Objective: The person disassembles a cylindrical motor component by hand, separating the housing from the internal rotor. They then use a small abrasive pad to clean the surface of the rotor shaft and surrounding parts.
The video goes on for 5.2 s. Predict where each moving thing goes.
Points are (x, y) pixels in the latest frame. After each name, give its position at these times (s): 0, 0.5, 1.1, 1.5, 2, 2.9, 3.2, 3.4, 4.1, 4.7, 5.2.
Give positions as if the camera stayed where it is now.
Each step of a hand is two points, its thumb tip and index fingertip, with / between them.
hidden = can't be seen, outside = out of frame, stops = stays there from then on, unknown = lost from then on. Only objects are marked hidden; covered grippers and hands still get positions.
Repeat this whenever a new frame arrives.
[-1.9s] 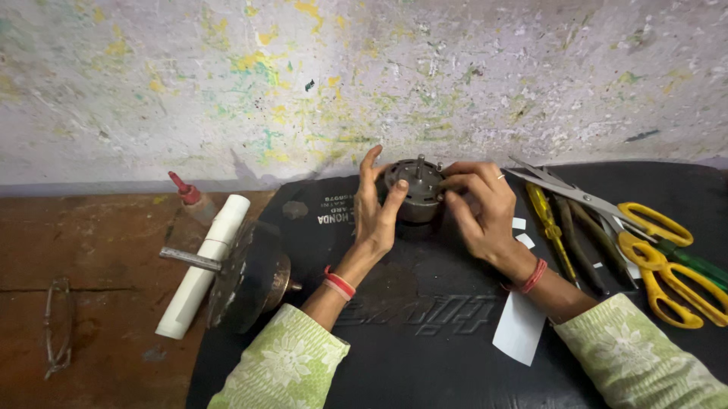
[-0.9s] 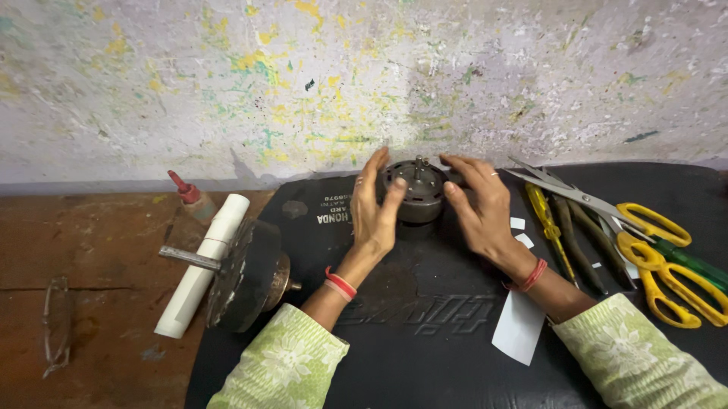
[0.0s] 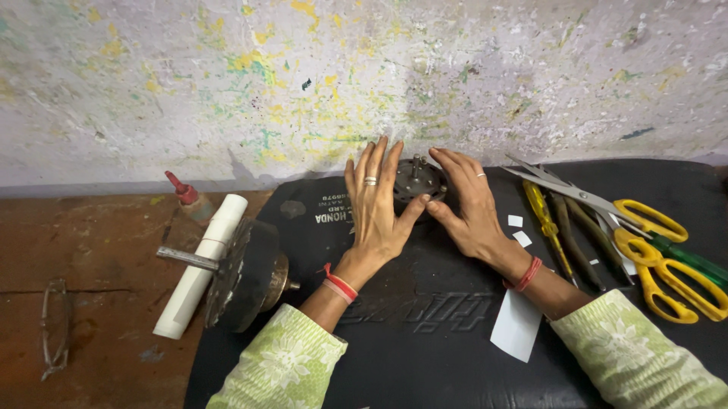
dark cylindrical motor: (415, 187) (415, 187) (415, 187) (412, 189) (412, 189) (405, 183) (405, 185) (411, 188) (422, 189) (422, 203) (423, 204)
left hand: (429, 196)/(396, 142) (429, 195)/(396, 141) (420, 201)/(378, 136) (428, 205)/(372, 136) (429, 206)/(379, 138) (387, 168)/(366, 154) (385, 167)/(374, 159) (390, 170)/(380, 162) (386, 169)/(369, 154) (408, 178)/(395, 168) (407, 179)/(395, 167)
right hand: (424, 203)/(435, 150) (425, 205)/(439, 147) (473, 160)/(446, 158) (465, 163)/(439, 170) (447, 177)/(438, 170) (414, 222)/(433, 154) (400, 237)/(434, 149) (402, 232)/(435, 152) (443, 196)/(447, 162) (472, 157)/(458, 167) (457, 168)/(458, 193)

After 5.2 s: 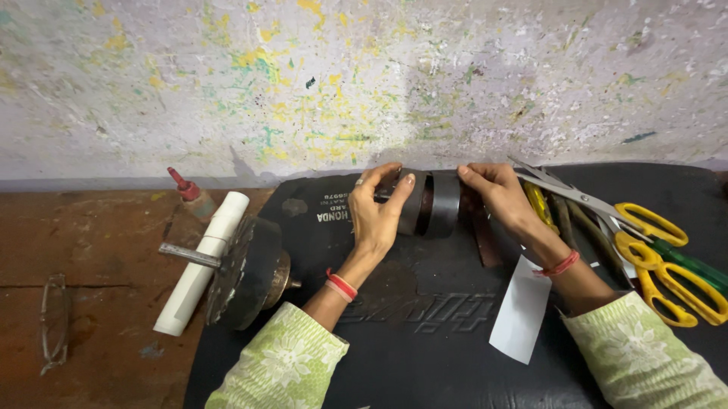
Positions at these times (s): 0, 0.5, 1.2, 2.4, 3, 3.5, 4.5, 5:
left hand: (410, 178)/(398, 166) (394, 172)/(396, 168) (393, 172)/(390, 178) (392, 171)/(388, 181) stops
right hand: (460, 168)/(461, 193) (463, 172)/(464, 191) (457, 173)/(461, 193) (459, 176)/(458, 181) stops

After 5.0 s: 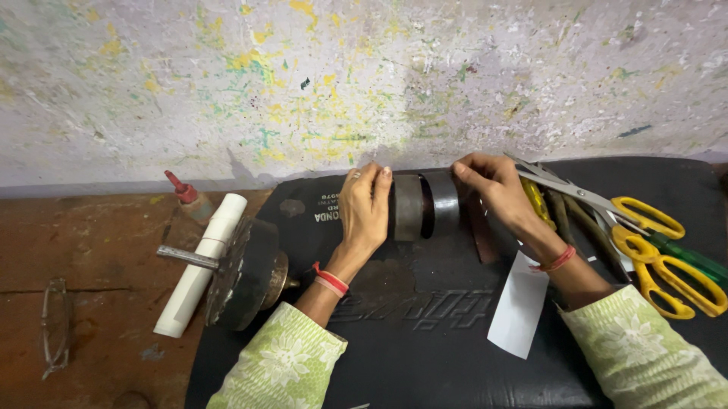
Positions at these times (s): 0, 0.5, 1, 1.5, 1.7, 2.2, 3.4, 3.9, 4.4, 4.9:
long thin metal bolt: hidden hidden hidden hidden hidden hidden (377, 174) (369, 160) (411, 173) (413, 173)
left hand: (386, 170)/(384, 184) (380, 168)/(385, 179) (389, 174)/(384, 178) (388, 170)/(383, 182) (391, 171)/(383, 184) (391, 171)/(383, 183) (354, 161)/(355, 167) (326, 158)/(343, 175) (374, 169)/(378, 177) (379, 168)/(382, 176)
right hand: (457, 168)/(453, 179) (454, 170)/(452, 178) (452, 170)/(451, 179) (462, 167)/(454, 173) (466, 159)/(456, 168) (468, 157)/(458, 167) (465, 223)/(465, 208) (466, 168)/(464, 159) (447, 177)/(447, 165) (448, 177)/(448, 164)

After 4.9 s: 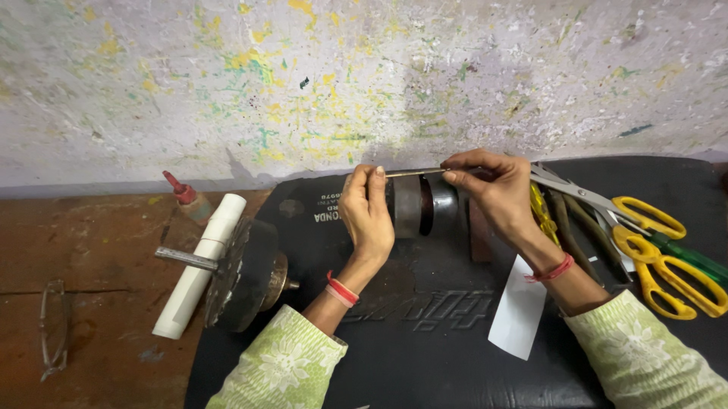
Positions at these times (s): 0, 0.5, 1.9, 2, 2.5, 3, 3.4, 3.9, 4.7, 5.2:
left hand: (378, 167)/(382, 176) (393, 172)/(390, 173) (384, 168)/(383, 169) stops
right hand: (448, 177)/(448, 164) (459, 159)/(454, 164) (453, 177)/(452, 161) (452, 173)/(453, 165) (449, 179)/(454, 161) (447, 180)/(453, 161) (445, 178)/(451, 167) (442, 183)/(450, 165) stops

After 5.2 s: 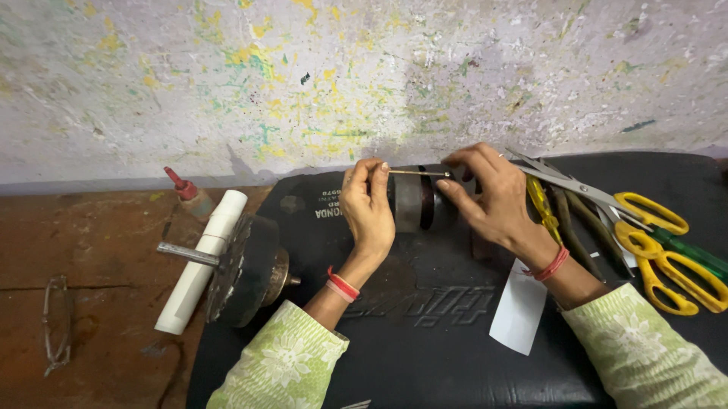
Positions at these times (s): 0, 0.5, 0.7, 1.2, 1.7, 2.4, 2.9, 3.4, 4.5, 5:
long thin metal bolt: (417, 173) (416, 173) (416, 173) (415, 173) (415, 174) (415, 175) (458, 140) (498, 173) hidden hidden
left hand: (384, 164)/(384, 167) (383, 163)/(383, 167) (383, 164)/(383, 167) (382, 164)/(383, 166) (383, 163)/(383, 166) (383, 164)/(383, 166) (392, 164)/(392, 158) (394, 162)/(391, 164) (414, 213)/(396, 152) (395, 162)/(398, 158)
right hand: (443, 182)/(451, 163) (442, 181)/(448, 164) (443, 178)/(449, 169) (442, 178)/(450, 169) (442, 180)/(448, 169) (438, 183)/(446, 168) (482, 147)/(485, 141) (526, 182)/(528, 175) (466, 164)/(448, 154) (457, 193)/(435, 167)

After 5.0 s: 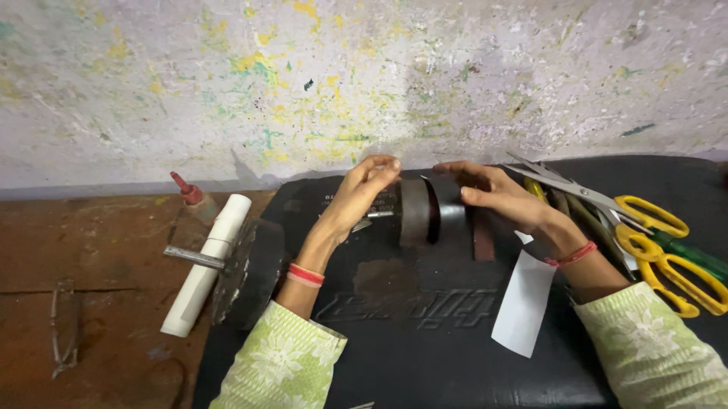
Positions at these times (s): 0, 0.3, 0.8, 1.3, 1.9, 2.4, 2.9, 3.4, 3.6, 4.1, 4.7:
dark cylindrical motor: (431, 210) (432, 216) (429, 202) stops
left hand: (397, 166)/(400, 162) (414, 241)/(399, 176) (409, 247)/(413, 154) (417, 234)/(411, 168) (404, 192)/(377, 180) (397, 207)/(390, 204) (394, 184)/(388, 191) (400, 181)/(389, 184) (397, 179)/(389, 185) (396, 183)/(392, 181) (396, 172)/(391, 174)
right hand: (458, 196)/(437, 170) (456, 223)/(431, 181) (452, 229)/(440, 152) (450, 239)/(433, 160) (466, 170)/(464, 179) (459, 176)/(463, 198) (459, 181)/(460, 181) (459, 173)/(463, 187) (460, 174)/(460, 182) (461, 169)/(459, 175) (461, 174)/(462, 174)

